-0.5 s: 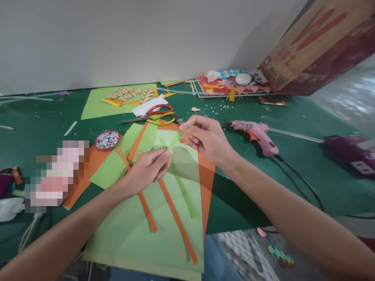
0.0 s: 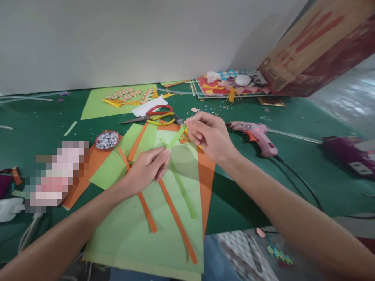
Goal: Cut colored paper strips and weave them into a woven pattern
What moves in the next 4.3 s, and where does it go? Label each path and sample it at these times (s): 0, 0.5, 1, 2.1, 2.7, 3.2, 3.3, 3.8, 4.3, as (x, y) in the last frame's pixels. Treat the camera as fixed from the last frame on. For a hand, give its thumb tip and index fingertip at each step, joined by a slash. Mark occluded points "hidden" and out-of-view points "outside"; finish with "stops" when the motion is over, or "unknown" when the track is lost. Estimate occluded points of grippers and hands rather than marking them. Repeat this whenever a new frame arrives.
left hand: (170, 150)/(161, 170) (172, 152)/(166, 177) (170, 157)/(172, 177) (177, 163)/(163, 186) stops

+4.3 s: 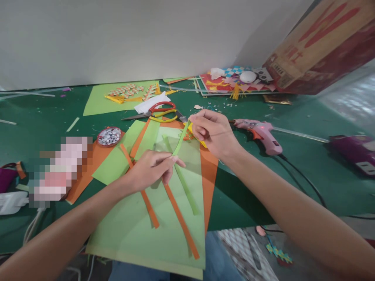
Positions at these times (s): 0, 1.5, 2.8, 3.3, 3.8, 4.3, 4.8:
folded green paper strip: (182, 139) (182, 140) (182, 140) (181, 140) (178, 136) (169, 136) (173, 145)
left hand: (178, 156)/(167, 182) (178, 159)/(165, 183) (178, 161)/(167, 182) (179, 159)/(165, 181) (174, 148)/(177, 161) (173, 142)/(173, 148) (174, 145)/(177, 156)
right hand: (187, 117)/(201, 126) (188, 119)/(199, 127) (186, 119)/(199, 127) (186, 118)/(198, 127) (183, 122)/(192, 129) (174, 134)/(182, 140) (171, 139)/(180, 143)

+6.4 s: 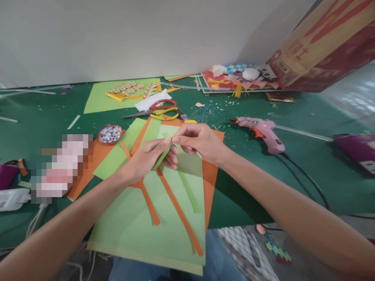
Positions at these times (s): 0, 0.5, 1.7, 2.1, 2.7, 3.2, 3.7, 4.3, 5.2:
folded green paper strip: (162, 157) (162, 156) (160, 157) (159, 158) (162, 158) (162, 157) (162, 160) (169, 146) (181, 129)
left hand: (175, 138)/(176, 155) (175, 136)/(175, 154) (175, 137)/(172, 156) (175, 137)/(172, 157) (174, 141)/(180, 155) (171, 138)/(177, 156) (172, 143)/(178, 157) (172, 144)/(175, 158) (175, 146)/(176, 161)
right hand: (171, 139)/(177, 143) (170, 142)/(176, 143) (170, 143)/(175, 144) (170, 145)/(175, 146) (172, 139)/(177, 142) (171, 139)/(177, 141) (171, 139)/(178, 142) (174, 133)/(182, 138) (182, 119)/(196, 129)

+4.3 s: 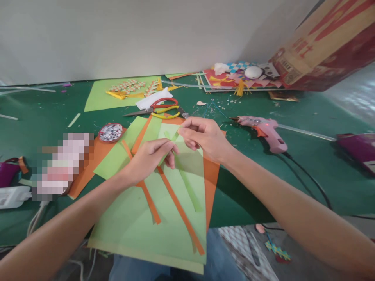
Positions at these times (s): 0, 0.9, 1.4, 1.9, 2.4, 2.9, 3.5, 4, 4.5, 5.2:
folded green paper strip: (171, 144) (182, 128) (186, 123) (189, 118) (179, 141) (172, 135) stops
orange paper strip: (178, 205) (178, 205) (178, 205) (178, 205) (178, 205) (178, 205) (177, 204) (169, 184) (172, 149) (186, 127)
left hand: (174, 142)/(176, 157) (176, 144)/(176, 160) (177, 145)/(175, 166) (164, 129)/(168, 147) (153, 128)/(150, 120) (147, 125)/(147, 119) (150, 127)/(150, 120) (156, 130)/(156, 123) (174, 140)/(170, 143) (178, 147)/(174, 154)
right hand: (175, 131)/(183, 137) (184, 117)/(197, 127) (175, 128)/(193, 139) (178, 125)/(196, 136) (176, 145)/(187, 148) (166, 154)/(169, 150) (161, 184)/(155, 165) (163, 156)/(162, 156) (174, 134)/(173, 115) (195, 111)/(197, 98)

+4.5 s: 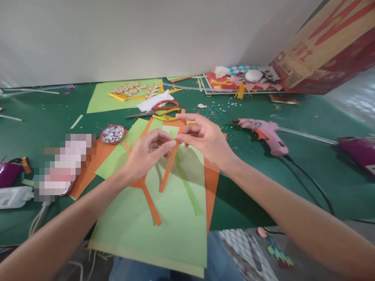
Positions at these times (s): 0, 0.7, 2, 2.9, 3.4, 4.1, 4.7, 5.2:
orange paper strip: (174, 151) (187, 129) (186, 142) (180, 144) (173, 140) stops
left hand: (176, 142)/(172, 145) (179, 149)/(176, 156) (167, 127)/(171, 143) (178, 141)/(175, 148) (170, 132)/(172, 138) (175, 140)/(171, 134) (174, 142)/(173, 137) (175, 143)/(174, 137)
right hand: (176, 136)/(175, 118) (197, 114)/(198, 101) (186, 136)/(180, 134) (173, 152)/(171, 142) (173, 144)/(185, 143) stops

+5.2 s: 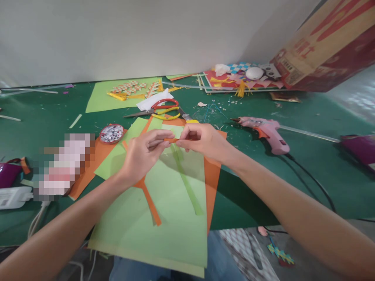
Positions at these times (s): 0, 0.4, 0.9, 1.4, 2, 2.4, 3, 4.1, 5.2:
orange paper strip: (172, 140) (172, 141) (173, 144) (173, 144) (173, 144) (173, 145) (185, 145) (173, 143) (173, 142)
left hand: (174, 142)/(173, 136) (174, 142)/(173, 133) (173, 144)/(173, 134) (173, 145)/(174, 136) (177, 148)/(178, 143) (177, 148)/(179, 144) (177, 147)/(177, 142) stops
right hand: (170, 144)/(185, 143) (171, 144)/(178, 141) (169, 146)/(184, 148) (171, 146)/(184, 149) (173, 149)/(184, 148) (172, 146)/(185, 148) (175, 140)/(184, 145) (173, 145)/(184, 153) (175, 146)/(184, 153)

